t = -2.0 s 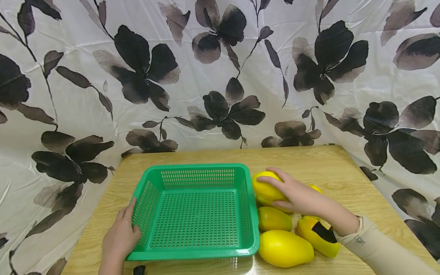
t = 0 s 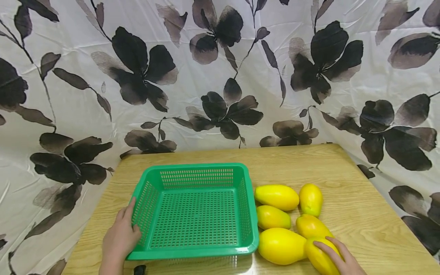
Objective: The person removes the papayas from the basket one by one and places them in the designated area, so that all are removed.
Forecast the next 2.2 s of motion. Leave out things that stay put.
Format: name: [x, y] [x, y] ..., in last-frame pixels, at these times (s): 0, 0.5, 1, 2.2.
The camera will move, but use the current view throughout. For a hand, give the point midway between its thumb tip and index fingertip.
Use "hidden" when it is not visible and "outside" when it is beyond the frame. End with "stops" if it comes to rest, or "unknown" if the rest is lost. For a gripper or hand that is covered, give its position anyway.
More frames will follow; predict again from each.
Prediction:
yellow papaya: [323, 257] [315, 254] [310, 250] [314, 253]
right hand: [304, 257] [298, 255] [293, 251] [299, 232]

